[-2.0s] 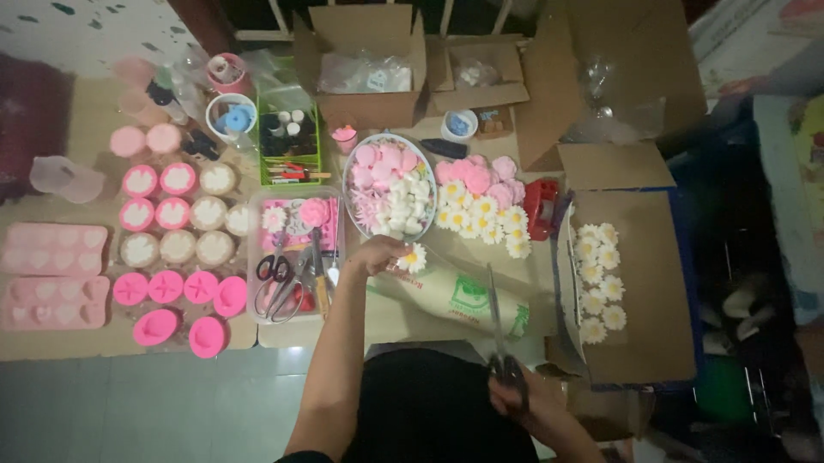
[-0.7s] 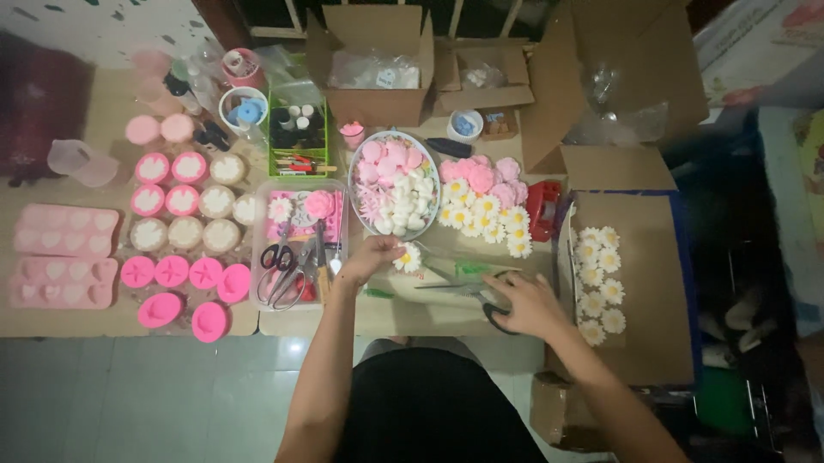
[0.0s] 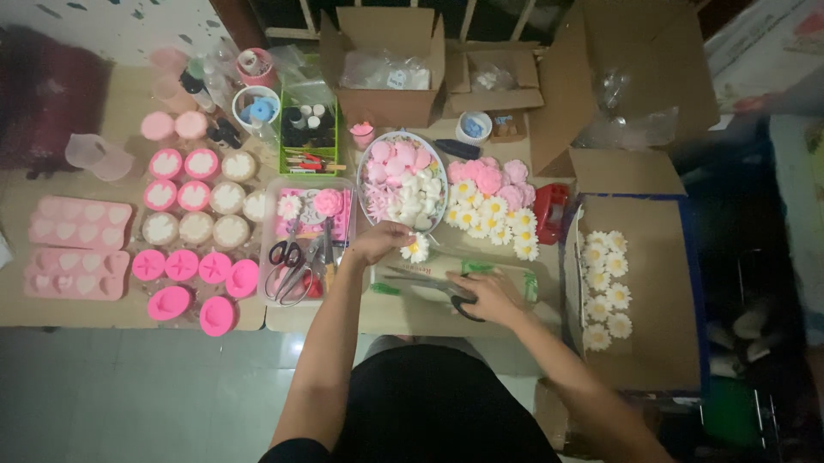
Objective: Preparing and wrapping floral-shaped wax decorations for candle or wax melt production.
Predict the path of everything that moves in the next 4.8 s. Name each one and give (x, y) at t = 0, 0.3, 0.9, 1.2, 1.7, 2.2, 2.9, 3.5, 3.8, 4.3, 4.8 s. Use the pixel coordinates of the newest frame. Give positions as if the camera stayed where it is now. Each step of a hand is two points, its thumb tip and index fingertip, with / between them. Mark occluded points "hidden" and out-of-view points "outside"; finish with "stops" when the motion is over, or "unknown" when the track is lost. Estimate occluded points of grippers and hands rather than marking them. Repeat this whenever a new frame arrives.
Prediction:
white wax daisy in clear film: (415, 248) (414, 244) (423, 216) (433, 222) (450, 245) (471, 284) (468, 323) (489, 273) (519, 234) (556, 238) (582, 226)
large black-handled scissors: (444, 289) (433, 289) (463, 322) (466, 316) (479, 316) stops
left hand: (416, 239)/(412, 243) (414, 234)/(414, 234) (413, 208)/(416, 209) (424, 212)/(428, 214) (435, 232)/(446, 234) (461, 276)/(470, 265) (468, 296)/(475, 283) (479, 255)/(493, 251) (522, 236)/(519, 221) (556, 236)/(561, 217) (596, 235)/(596, 217)
right hand: (458, 311)/(448, 276) (442, 313)/(434, 277) (475, 338)/(478, 316) (468, 319)/(471, 304) (469, 277)/(474, 278) (493, 272)/(485, 258) (489, 306)/(481, 292) (524, 259)/(514, 243) (572, 240)/(556, 236) (600, 241)/(598, 252) (587, 220)/(589, 219)

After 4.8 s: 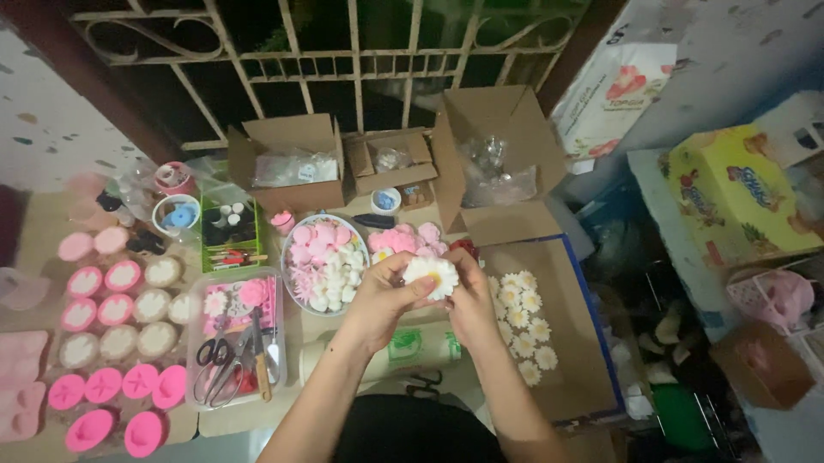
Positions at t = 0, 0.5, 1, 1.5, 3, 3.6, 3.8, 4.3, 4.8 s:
white wax daisy in clear film: (431, 277) (449, 280) (444, 283) (454, 271) (457, 310) (451, 297) (438, 319) (530, 293) (534, 316)
left hand: (431, 281)/(433, 267) (453, 287)/(446, 274) (452, 295)/(448, 273) (460, 284)/(445, 245) (460, 314)/(459, 293) (458, 295)/(458, 285) (448, 311)/(446, 304) (398, 321)/(406, 318) (310, 379)/(309, 382)
right hand: (443, 271)/(443, 270) (448, 283)/(443, 285) (472, 291)/(462, 290) (468, 287)/(471, 267) (451, 292)/(439, 296) (451, 311)/(475, 272) (443, 328)/(460, 291) (523, 286)/(543, 279) (538, 300)/(544, 296)

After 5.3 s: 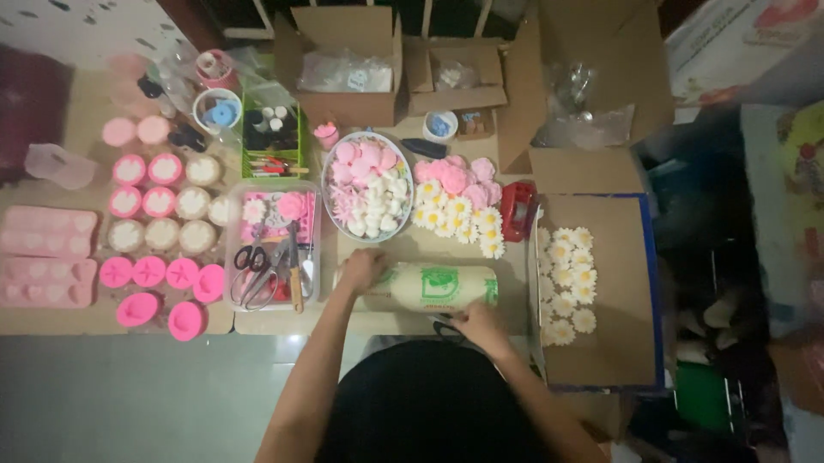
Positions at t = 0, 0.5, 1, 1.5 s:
large black-handled scissors: (442, 323) (423, 312) (415, 315) (471, 335)
roll of cling film with green print: (417, 287) (404, 279) (395, 274) (395, 274)
left hand: (387, 261)/(383, 253) (388, 247)/(388, 241) (388, 236)/(389, 231) (386, 234)/(390, 225)
right hand: (450, 319)/(463, 318) (433, 330)/(446, 307) (426, 325)/(438, 304) (462, 356)/(475, 358)

